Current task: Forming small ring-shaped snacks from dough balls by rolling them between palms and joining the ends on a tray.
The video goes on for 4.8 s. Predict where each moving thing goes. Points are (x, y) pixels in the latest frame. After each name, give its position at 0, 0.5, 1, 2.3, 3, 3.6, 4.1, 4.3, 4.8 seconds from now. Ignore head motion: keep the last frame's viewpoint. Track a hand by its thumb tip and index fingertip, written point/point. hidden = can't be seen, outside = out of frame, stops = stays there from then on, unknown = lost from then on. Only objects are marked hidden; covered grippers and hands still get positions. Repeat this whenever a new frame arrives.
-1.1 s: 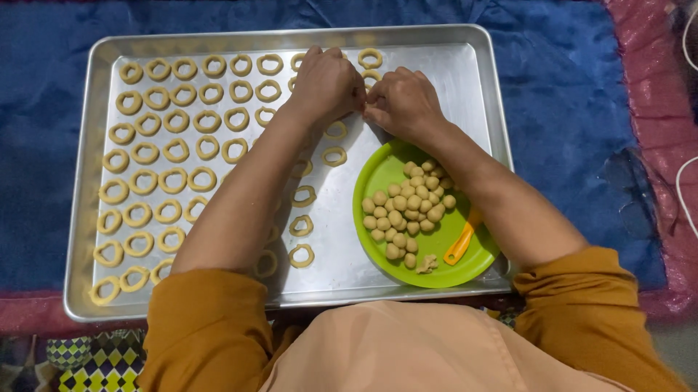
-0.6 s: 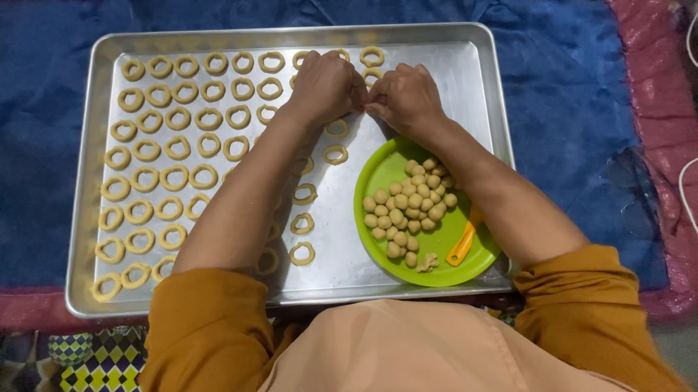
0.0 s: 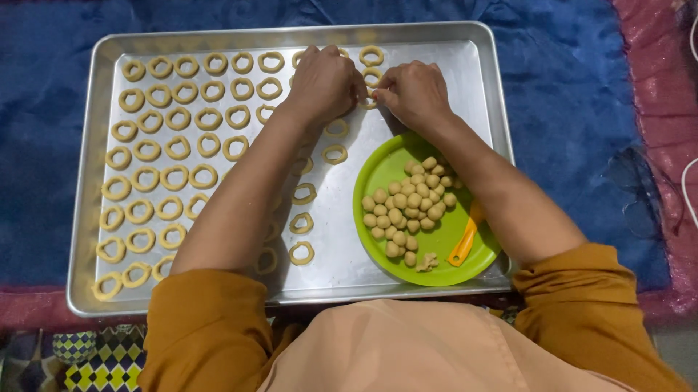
left hand: (348, 95)/(359, 94) (332, 78)/(346, 76) (349, 83)/(347, 83) (326, 62)/(363, 36) (326, 82)/(418, 66) (315, 85)/(365, 59) (331, 97)/(398, 74) (317, 91)/(376, 60) (295, 86)/(352, 57)
right hand: (380, 93)/(385, 90) (394, 84)/(394, 81) (381, 101)/(383, 95) (414, 120)/(419, 111) unknown

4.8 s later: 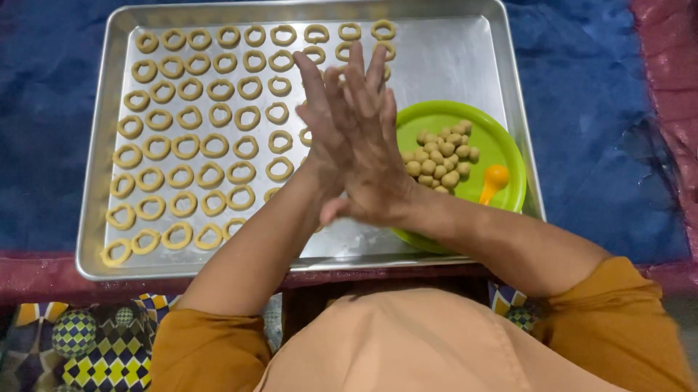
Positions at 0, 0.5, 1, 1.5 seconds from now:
left hand: (299, 69)/(360, 38) (313, 66)/(381, 39) (320, 73)/(393, 59) (313, 71)/(363, 40)
right hand: (316, 203)/(307, 98) (329, 122)/(335, 27) (337, 112)/(360, 14) (319, 167)/(317, 61)

